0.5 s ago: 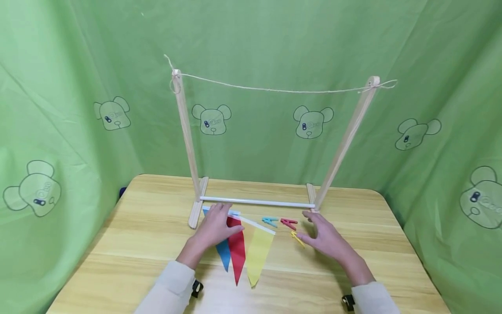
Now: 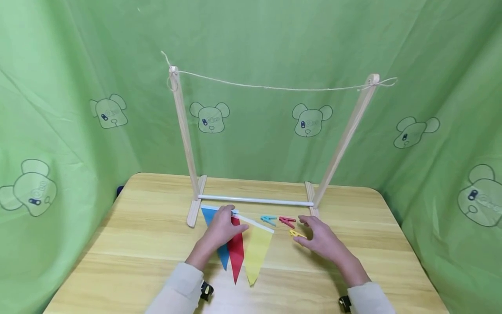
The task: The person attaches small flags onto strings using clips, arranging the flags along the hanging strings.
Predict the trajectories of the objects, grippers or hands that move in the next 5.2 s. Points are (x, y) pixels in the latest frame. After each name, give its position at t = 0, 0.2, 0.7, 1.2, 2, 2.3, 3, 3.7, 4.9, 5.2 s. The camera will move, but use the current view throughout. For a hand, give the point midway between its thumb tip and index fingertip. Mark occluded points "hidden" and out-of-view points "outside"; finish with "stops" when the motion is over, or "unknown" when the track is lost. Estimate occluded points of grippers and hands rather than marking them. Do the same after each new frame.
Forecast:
left hand: (254, 215) (255, 216) (257, 220) (260, 225) (258, 221) stops
right hand: (308, 226) (308, 228) (308, 233) (308, 236) (310, 239) stops

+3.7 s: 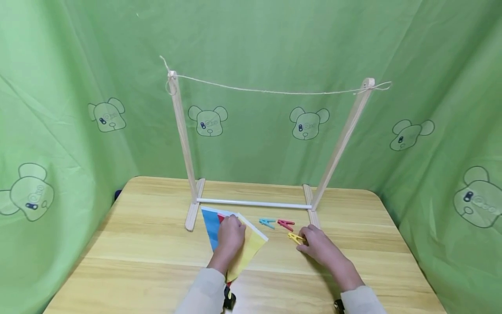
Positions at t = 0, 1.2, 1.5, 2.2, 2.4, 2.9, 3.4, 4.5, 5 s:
yellow triangular flag: (248, 247) (247, 248) (247, 247) (245, 243) (244, 244) (243, 244) (242, 243) (241, 235) (243, 229)
yellow clothespin: (296, 237) (296, 237) (296, 237) (295, 238) (296, 238) (295, 236) (295, 231) (296, 221) (296, 217)
left hand: (254, 228) (255, 222) (255, 225) (253, 223) (252, 222) (251, 223) (250, 223) (255, 213) (256, 207)
right hand: (310, 242) (310, 242) (310, 242) (310, 242) (310, 242) (309, 238) (309, 233) (310, 223) (310, 219)

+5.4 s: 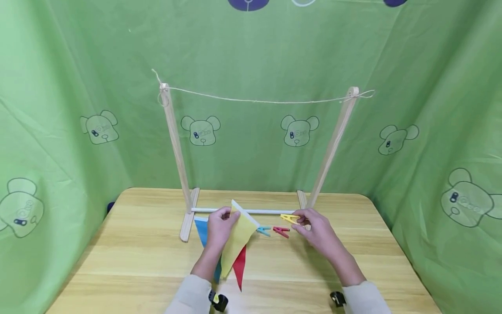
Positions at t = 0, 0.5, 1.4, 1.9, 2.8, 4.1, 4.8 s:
yellow triangular flag: (239, 233) (243, 228) (248, 212) (253, 208) (260, 193) (274, 178) (283, 169)
yellow clothespin: (289, 218) (291, 215) (301, 200) (307, 190) (319, 176) (331, 146) (337, 128)
left hand: (251, 210) (253, 208) (255, 197) (261, 191) (268, 177) (280, 161) (287, 151)
right hand: (304, 220) (306, 217) (317, 202) (324, 193) (336, 179) (348, 149) (354, 129)

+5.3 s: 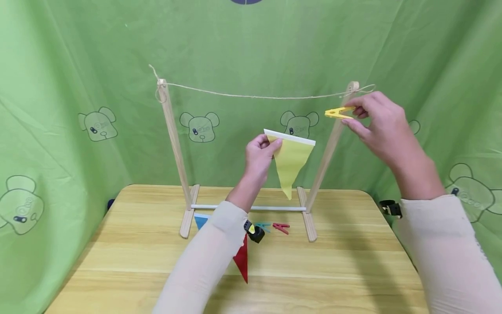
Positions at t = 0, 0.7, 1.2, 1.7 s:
yellow triangular flag: (289, 157) (301, 144) (307, 137) (313, 132)
yellow clothespin: (338, 113) (343, 98) (345, 91) (345, 86)
left hand: (292, 138) (303, 126) (307, 121) (313, 115)
right hand: (356, 115) (360, 99) (362, 94) (362, 87)

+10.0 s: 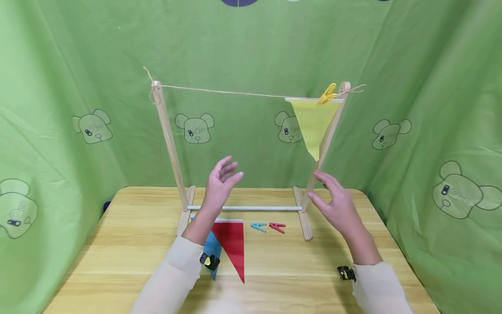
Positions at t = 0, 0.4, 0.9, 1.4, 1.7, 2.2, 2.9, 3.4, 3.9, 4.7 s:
left hand: (249, 164) (245, 176) (237, 188) (231, 201) (230, 205) (229, 213) (230, 217) (232, 222) stops
right hand: (323, 183) (311, 193) (302, 202) (295, 211) (293, 215) (290, 220) (290, 224) stops

